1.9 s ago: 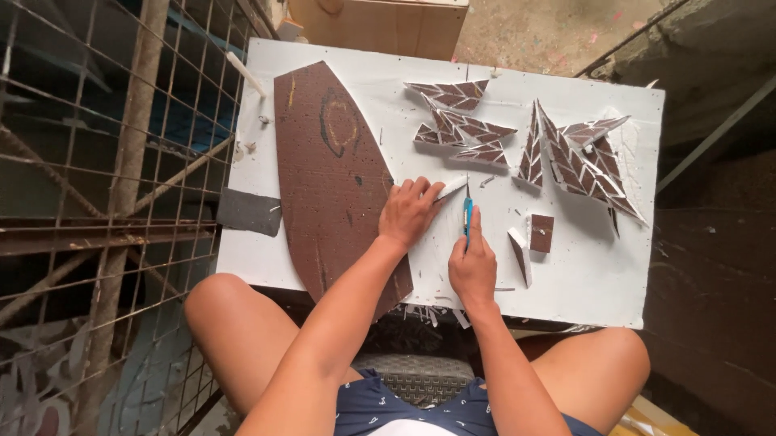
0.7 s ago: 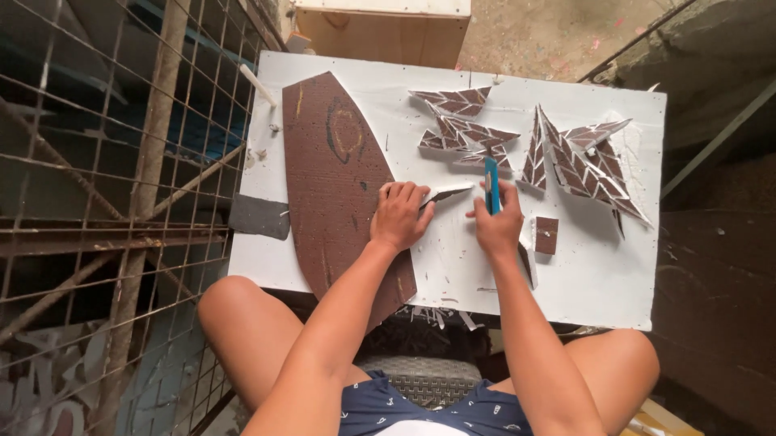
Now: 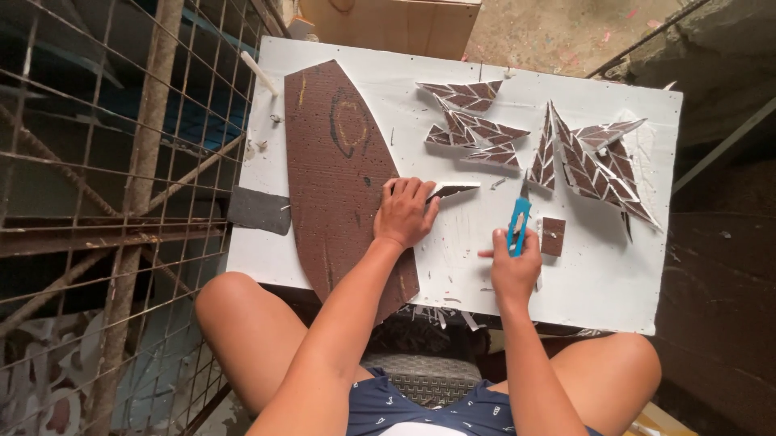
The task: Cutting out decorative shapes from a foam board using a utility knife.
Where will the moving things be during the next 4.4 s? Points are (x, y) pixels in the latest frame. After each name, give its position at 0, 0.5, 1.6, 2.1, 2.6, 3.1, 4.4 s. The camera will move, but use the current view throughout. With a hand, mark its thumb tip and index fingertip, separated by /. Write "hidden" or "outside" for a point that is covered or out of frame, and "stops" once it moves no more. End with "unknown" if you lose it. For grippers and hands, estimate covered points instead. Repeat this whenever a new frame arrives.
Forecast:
blue utility knife: (519, 223) (478, 222) (472, 215) (469, 211) (474, 226) (465, 217) (467, 181)
right hand: (498, 234)/(510, 227) (476, 235)/(482, 211) (471, 229)/(474, 207) (468, 224)/(472, 202) (476, 247)/(476, 215) (470, 247)/(467, 213) (464, 201)/(466, 176)

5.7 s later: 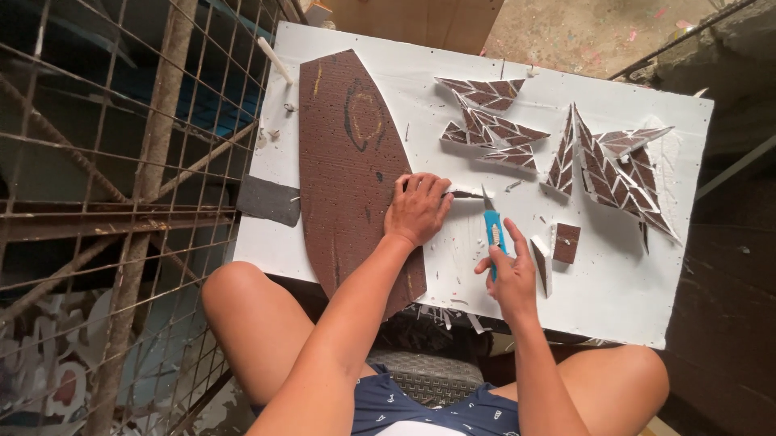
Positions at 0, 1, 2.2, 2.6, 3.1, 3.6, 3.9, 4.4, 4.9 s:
blue utility knife: (493, 230) (482, 224) (473, 224) (474, 224) (470, 218) (480, 224) (469, 226) (464, 214) (466, 214)
right hand: (496, 247)/(502, 222) (485, 240)/(486, 211) (477, 243)/(478, 213) (478, 243)/(478, 213) (474, 235)/(473, 207) (482, 248)/(485, 214) (473, 250)/(471, 213) stops

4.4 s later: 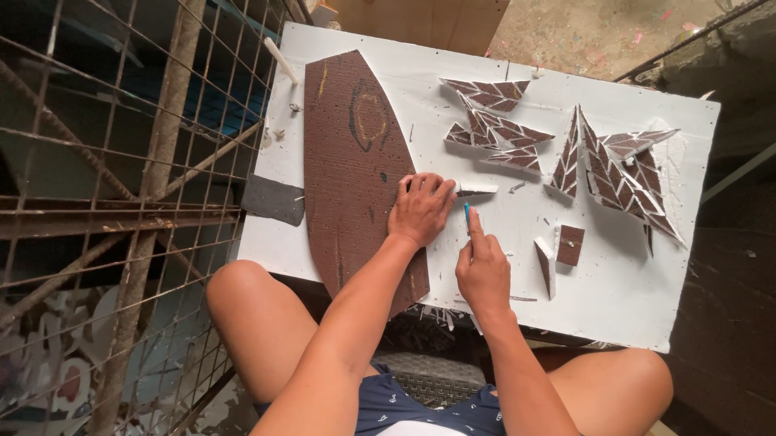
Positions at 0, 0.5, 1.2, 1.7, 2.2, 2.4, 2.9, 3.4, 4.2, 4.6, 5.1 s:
blue utility knife: (468, 216) (469, 216) (478, 225) (475, 226) (520, 216) (521, 215) (514, 215) (567, 235) (573, 240) (572, 239) (544, 228)
plain brown foam triangle: (469, 190) (470, 190) (470, 190) (471, 189) (468, 192) (472, 200) (479, 211) (536, 195) (544, 198) (543, 197) (490, 203)
left hand: (453, 196)/(450, 188) (454, 197)/(450, 189) (454, 197)/(450, 189) (454, 197)/(451, 189) (457, 198)/(450, 190) (459, 201)/(452, 196) (471, 210)/(464, 197) (483, 205)/(481, 171) (497, 211)/(514, 190) (499, 267)/(519, 237) (463, 251)/(471, 244)
right hand: (473, 247)/(471, 211) (477, 249)/(473, 213) (479, 238)/(483, 214) (476, 238)/(480, 215) (500, 228)/(516, 218) (500, 223)/(518, 216) (490, 228)/(508, 222) (539, 229)/(547, 232) (545, 230)/(552, 233) (546, 229)/(553, 231) (519, 225)/(522, 223)

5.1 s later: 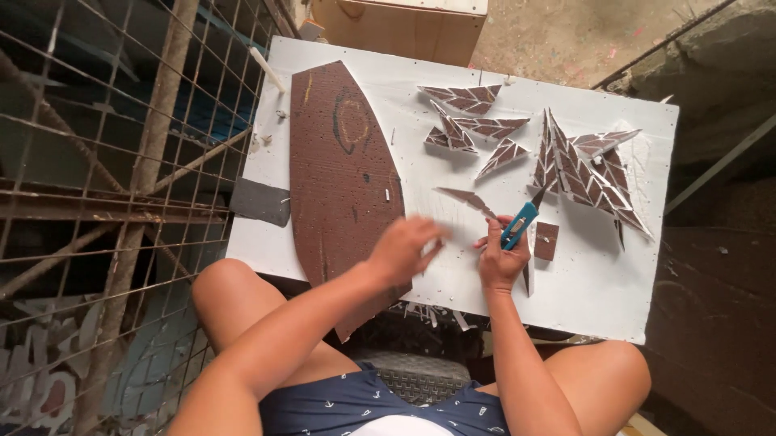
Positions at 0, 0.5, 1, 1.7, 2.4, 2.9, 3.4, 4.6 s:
blue utility knife: (520, 222) (513, 221) (490, 210) (453, 229) (453, 228) (452, 221) (453, 212) (461, 185)
plain brown foam triangle: (469, 200) (462, 216) (439, 192) (439, 190) (437, 192) (437, 190) (437, 191) (436, 198)
left hand: (443, 244)/(450, 238) (451, 218)/(453, 207) (433, 205)/(429, 193) (435, 203)/(432, 190) (434, 202)/(433, 189) (434, 201)/(432, 189) (434, 201)/(431, 189) (431, 207)/(430, 186)
right hand: (496, 220)/(500, 218) (490, 222)/(494, 213) (487, 228)/(494, 200) (453, 248)/(457, 224) (455, 247)/(458, 224) (456, 239)/(459, 215) (458, 231)/(460, 208) (457, 204)/(462, 181)

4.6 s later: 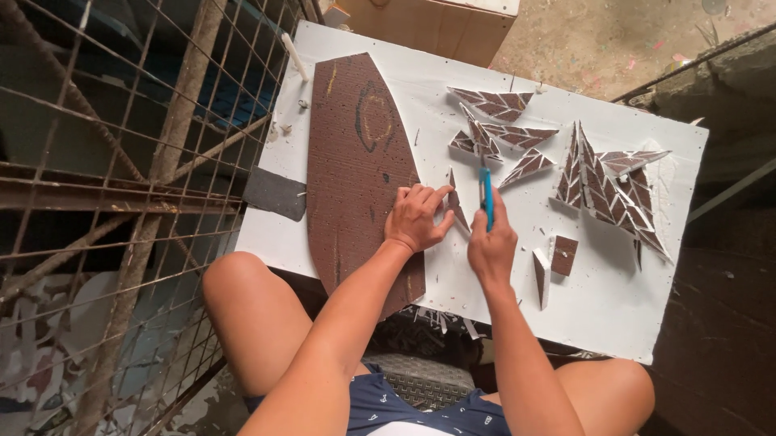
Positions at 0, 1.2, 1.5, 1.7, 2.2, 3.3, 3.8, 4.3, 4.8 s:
blue utility knife: (486, 194) (461, 212) (462, 218) (462, 225) (466, 240) (465, 217) (463, 216) (466, 225) (469, 238)
right hand: (482, 213)/(487, 190) (463, 239)/(466, 207) (464, 248)/(467, 213) (467, 256)/(468, 221) (468, 271)/(470, 234) (467, 237)/(470, 211) (465, 235)/(469, 207) (470, 249)/(471, 219) (472, 261)/(474, 232)

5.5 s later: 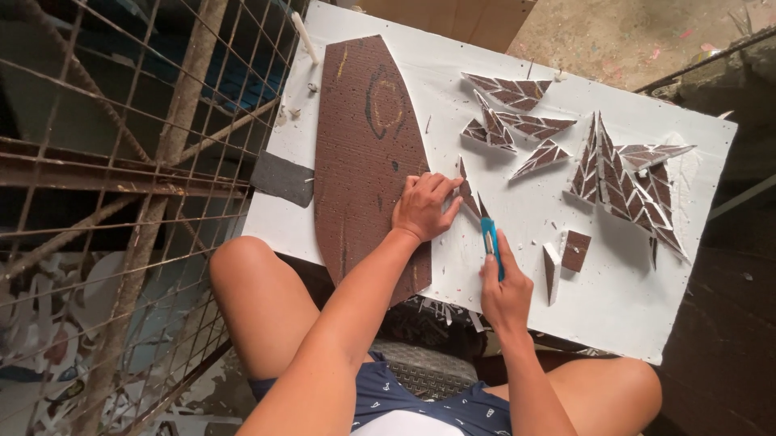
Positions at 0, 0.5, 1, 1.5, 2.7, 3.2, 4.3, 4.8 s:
blue utility knife: (490, 239) (476, 212) (476, 212) (477, 212) (484, 226) (466, 215) stops
right hand: (492, 259)/(497, 232) (479, 230)/(483, 206) (480, 230)/(483, 207) (480, 231)/(484, 205) (489, 249)/(488, 219) (466, 236)/(471, 207) stops

